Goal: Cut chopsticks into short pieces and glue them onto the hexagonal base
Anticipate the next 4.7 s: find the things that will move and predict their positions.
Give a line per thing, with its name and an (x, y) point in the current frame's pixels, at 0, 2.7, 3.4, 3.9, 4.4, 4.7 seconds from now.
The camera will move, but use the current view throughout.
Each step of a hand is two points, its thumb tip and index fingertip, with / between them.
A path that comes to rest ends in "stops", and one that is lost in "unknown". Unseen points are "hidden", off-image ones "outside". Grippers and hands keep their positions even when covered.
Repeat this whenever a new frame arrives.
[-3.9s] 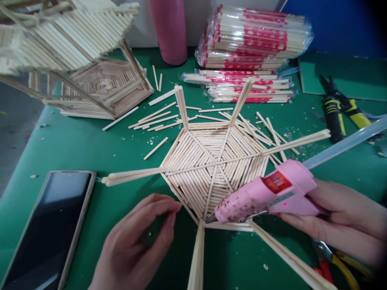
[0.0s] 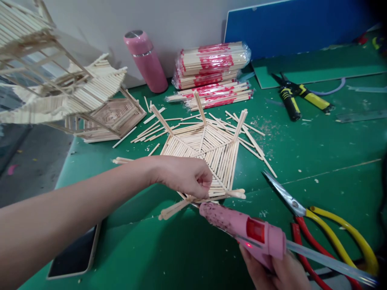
pink hot glue gun: (251, 234) hidden hidden (262, 232) (251, 228) (243, 229)
left hand: (203, 197)/(199, 202) (204, 196)/(199, 198) (205, 197)/(198, 198) (208, 192)/(198, 195) (209, 192)/(198, 196) (216, 195)/(207, 199)

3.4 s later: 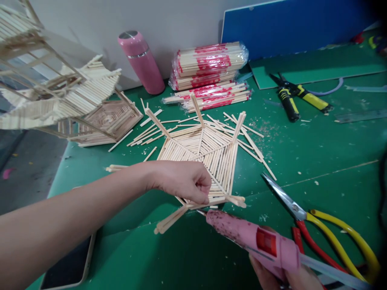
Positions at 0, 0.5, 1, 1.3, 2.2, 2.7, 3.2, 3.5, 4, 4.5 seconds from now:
pink hot glue gun: hidden (262, 236) (249, 231) (241, 232) (235, 237) (234, 235) (234, 235) (236, 236) stops
left hand: (203, 203)/(197, 204) (207, 198)/(196, 201) (208, 198)/(197, 201) (215, 201)/(206, 205) (213, 202)/(201, 208) stops

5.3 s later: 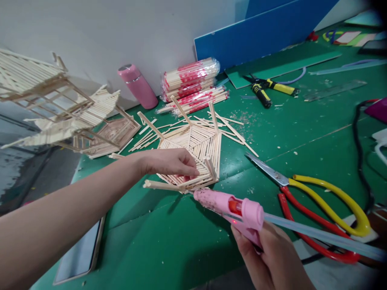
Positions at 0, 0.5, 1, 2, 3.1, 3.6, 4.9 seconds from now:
pink hot glue gun: (236, 213) (282, 173) (319, 141) (300, 143) stops
left hand: (198, 177)/(192, 184) (196, 175)/(194, 184) (167, 168)/(173, 167) (189, 198)/(188, 187) (179, 195)/(182, 190) stops

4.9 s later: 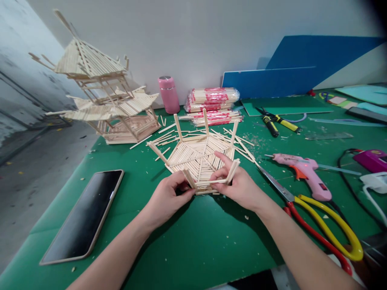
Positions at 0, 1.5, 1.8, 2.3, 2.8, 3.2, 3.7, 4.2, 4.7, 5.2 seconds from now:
short chopstick piece: (216, 194) (216, 194) (216, 194) (216, 194) (216, 194) (216, 194) (216, 194) (212, 196) (214, 205) (215, 215)
left hand: (196, 190)/(198, 187) (195, 187)/(199, 191) (195, 187)/(200, 190) (194, 190)/(198, 192) (193, 190)/(198, 193) (194, 189)/(196, 193) (191, 193)/(191, 187) (210, 211)/(213, 212) (221, 231)/(224, 234) (226, 267)/(237, 246)
right hand: (215, 186)/(210, 181) (227, 183)/(221, 183) (228, 184)/(222, 185) (227, 187)/(223, 185) (227, 185)/(223, 187) (227, 185)/(225, 190) (238, 188)/(235, 180) (219, 200)/(218, 203) (220, 205)/(218, 209) (225, 220)/(220, 223)

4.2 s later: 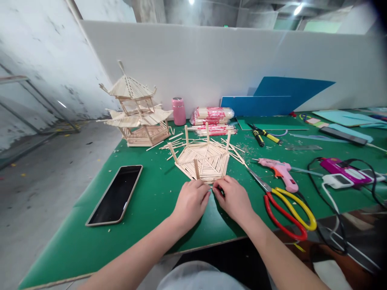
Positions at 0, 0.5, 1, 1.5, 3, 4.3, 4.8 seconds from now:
short chopstick piece: (211, 187) (212, 192) (213, 198) (214, 205) (220, 194) (218, 191) (217, 191)
left hand: (209, 193)/(211, 195) (217, 201)/(218, 207) (219, 219)/(226, 210) (213, 204)/(213, 211) (216, 191)/(220, 196) (215, 189)/(213, 198) (214, 188)/(213, 198)
right hand: (216, 188)/(215, 190) (216, 192)/(215, 194) (219, 197)/(216, 200) (248, 180)/(247, 184) (257, 172)/(256, 170) unknown

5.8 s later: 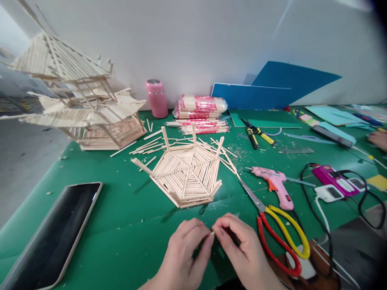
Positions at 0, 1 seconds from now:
short chopstick piece: (213, 234) (204, 227)
left hand: (210, 237)/(214, 244) (200, 233)/(204, 236)
right hand: (217, 230)/(215, 241) (263, 216)/(258, 210)

